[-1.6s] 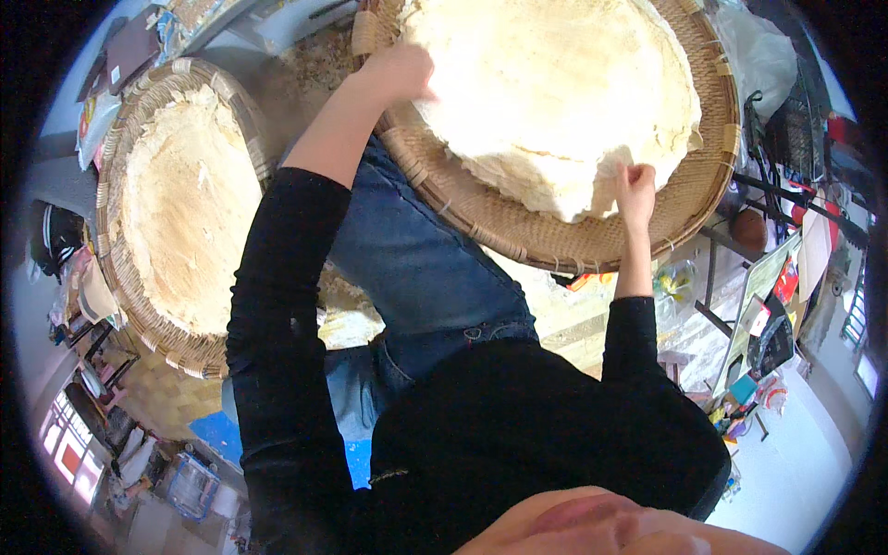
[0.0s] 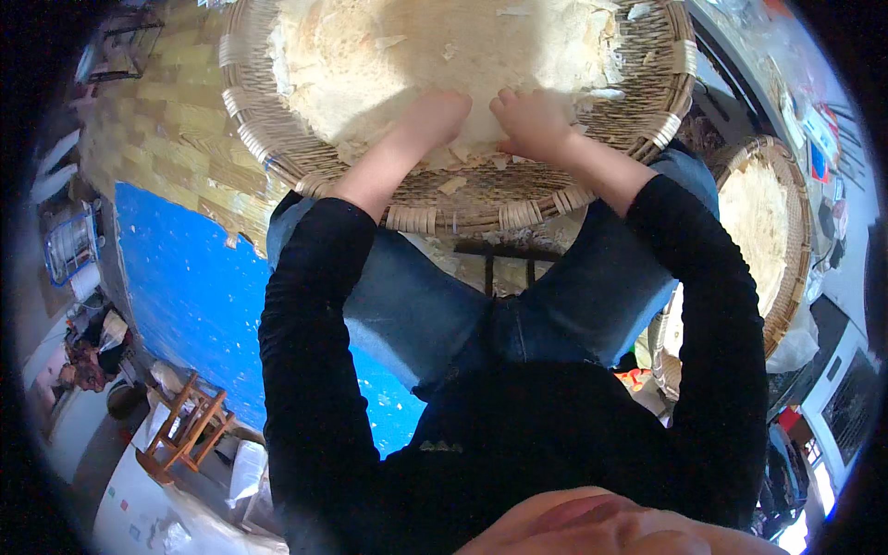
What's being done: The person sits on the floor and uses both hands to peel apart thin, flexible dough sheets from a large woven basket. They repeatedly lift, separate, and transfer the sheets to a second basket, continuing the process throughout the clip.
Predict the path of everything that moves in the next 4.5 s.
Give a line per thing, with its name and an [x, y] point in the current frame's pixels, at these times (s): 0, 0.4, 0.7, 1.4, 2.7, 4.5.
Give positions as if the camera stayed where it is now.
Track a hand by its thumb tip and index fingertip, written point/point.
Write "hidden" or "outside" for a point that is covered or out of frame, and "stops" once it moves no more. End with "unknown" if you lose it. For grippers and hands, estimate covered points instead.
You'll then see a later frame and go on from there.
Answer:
thin round dough sheet: [444, 49] [444, 47] [451, 37] [458, 23] [486, 13] [817, 311]
left hand: [452, 128]/[453, 113] [476, 105]/[463, 95] [447, 64]/[440, 69] [453, 48]/[453, 58] [411, 44]/[427, 21] [849, 307]/[853, 290]
right hand: [508, 140]/[508, 116] [510, 78]/[502, 71] [498, 106]/[479, 91] [485, 55]/[478, 42] [550, 3]/outside unknown

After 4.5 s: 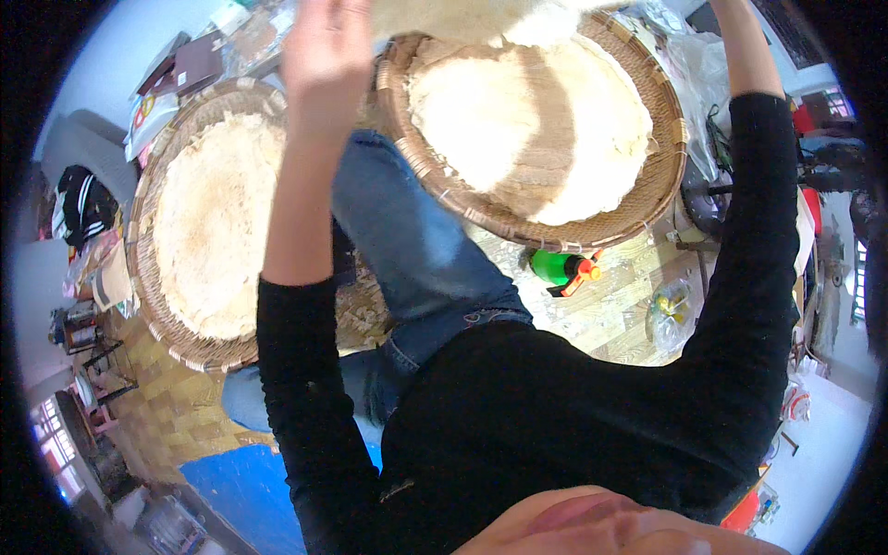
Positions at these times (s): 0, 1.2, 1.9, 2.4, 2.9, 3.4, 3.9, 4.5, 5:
thin round dough sheet: [479, 17] [530, 100] [540, 80] [442, 82] stops
thin round dough sheet: [215, 225] [215, 225] [215, 225] [215, 225] [215, 225] [215, 225] [215, 225] [215, 225] [237, 242]
left hand: outside [534, 217]/[537, 199] [536, 212]/[539, 198] [536, 211]/[538, 197] [544, 233]/[550, 206] [545, 236]/[552, 210] [416, 222]/[416, 210] [253, 273]/[250, 268] [279, 259]/[269, 262]
right hand: outside [605, 77]/[617, 73] [619, 59]/[621, 53] [549, 70]/[558, 51] [543, 63]/[552, 43] [582, 133]/[596, 118] [471, 133]/[473, 112] [284, 229]/[275, 222] [277, 230]/[278, 227]

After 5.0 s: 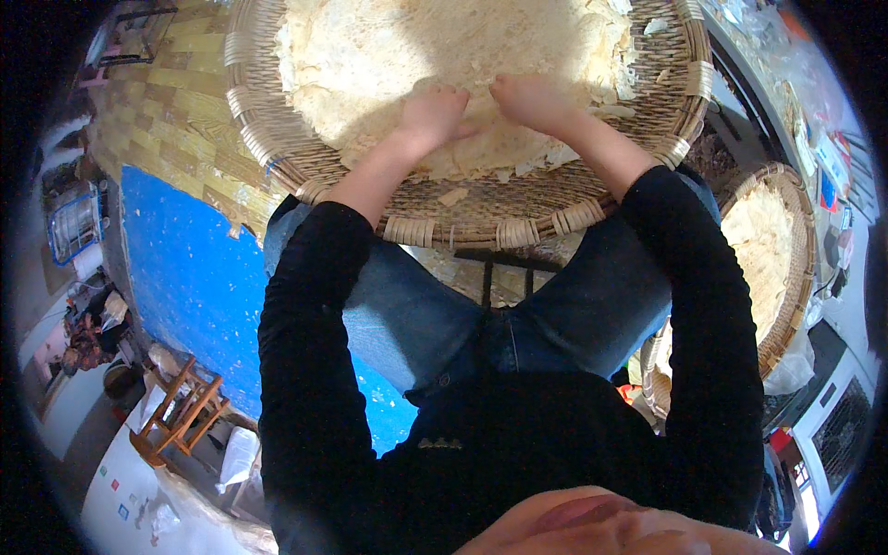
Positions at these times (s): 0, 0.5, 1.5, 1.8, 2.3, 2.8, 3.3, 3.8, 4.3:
thin round dough sheet: [455, 55] [457, 24] outside outside [602, 34] [750, 341] [803, 350] [741, 315] [727, 298]
left hand: [472, 122]/[455, 108] [446, 49]/[445, 36] unknown
right hand: [505, 97]/[507, 95] [508, 116]/[511, 106] [547, 81]/[543, 47] [482, 76]/[495, 52] [503, 118]/[359, 139] [782, 423]/[789, 402] [815, 459]/[821, 451] [702, 361]/[699, 355] [689, 334]/[701, 338]

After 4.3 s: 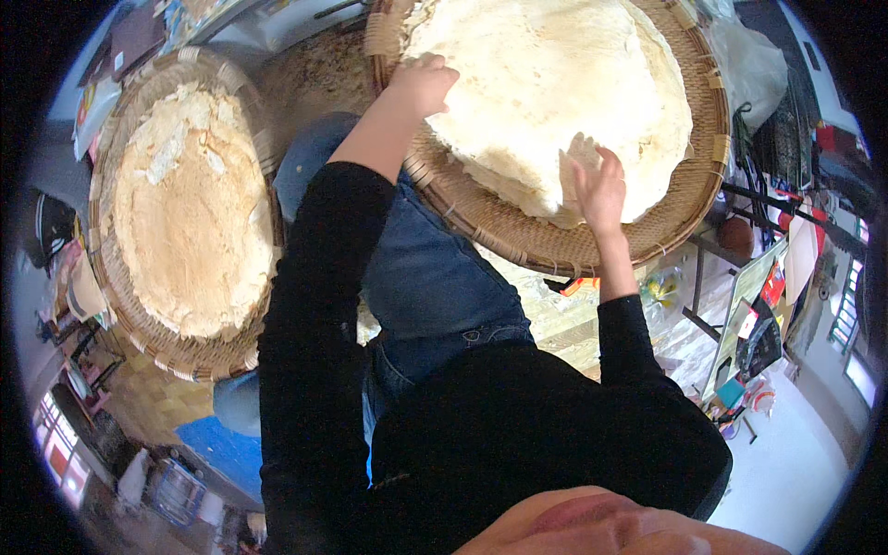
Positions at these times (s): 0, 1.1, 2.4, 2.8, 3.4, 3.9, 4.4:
thin round dough sheet: [548, 97] [428, 57] stops
thin round dough sheet: [191, 215] [191, 215] [199, 236] [180, 240] [186, 249] [169, 236] [171, 255]
left hand: [442, 100]/[449, 73] [240, 270]/[235, 259] [212, 254]/[214, 251] [175, 265]/[173, 256] [243, 265]/[235, 253] [166, 300]/[178, 278] [152, 297]/[154, 289]
right hand: [577, 165]/[600, 151] [271, 215]/[260, 211] [239, 237]/[224, 234] [268, 261]/[247, 259] [186, 234]/[184, 218] [157, 199]/[154, 177] [180, 219]/[169, 213]

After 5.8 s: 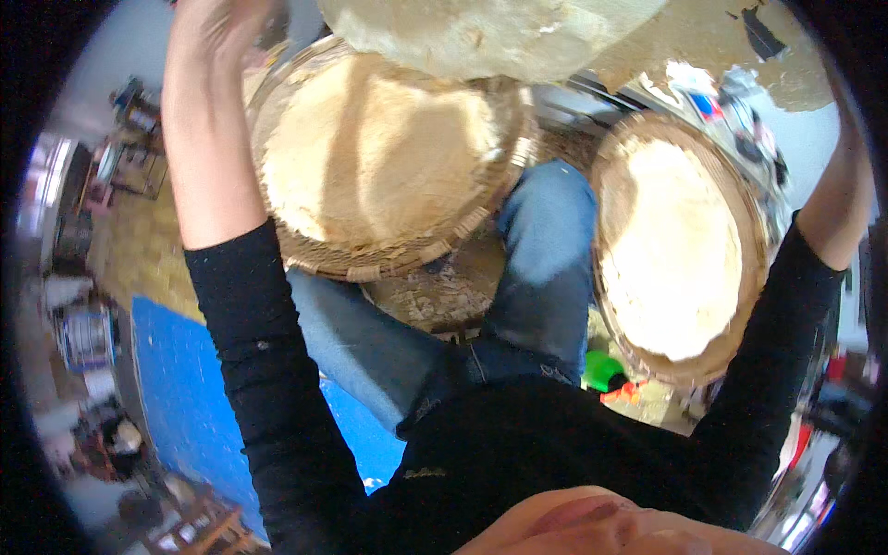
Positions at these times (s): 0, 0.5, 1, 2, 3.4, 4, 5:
thin round dough sheet: [555, 28] [676, 202] [831, 307] [697, 234] [638, 173] stops

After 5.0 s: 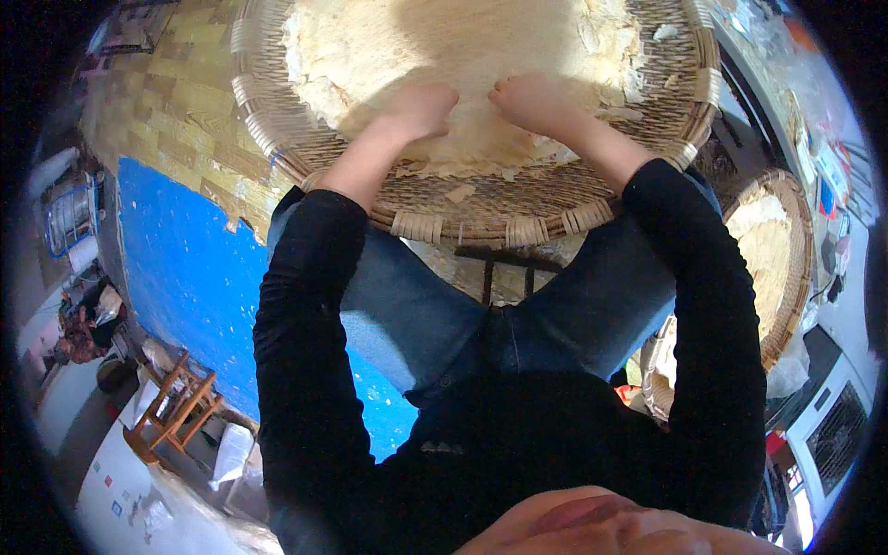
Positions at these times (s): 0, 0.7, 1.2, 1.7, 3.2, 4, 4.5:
thin round dough sheet: [458, 49] [457, 50] [458, 41] [459, 36] outside outside outside
left hand: [437, 119]/[435, 113] [451, 122]/[444, 116] [451, 96]/[441, 91] [412, 68]/[419, 52] outside outside unknown
right hand: [507, 108]/[510, 103] [501, 121]/[495, 100] [481, 103]/[492, 93] [511, 84]/[519, 72] [509, 40]/[513, 52] unknown

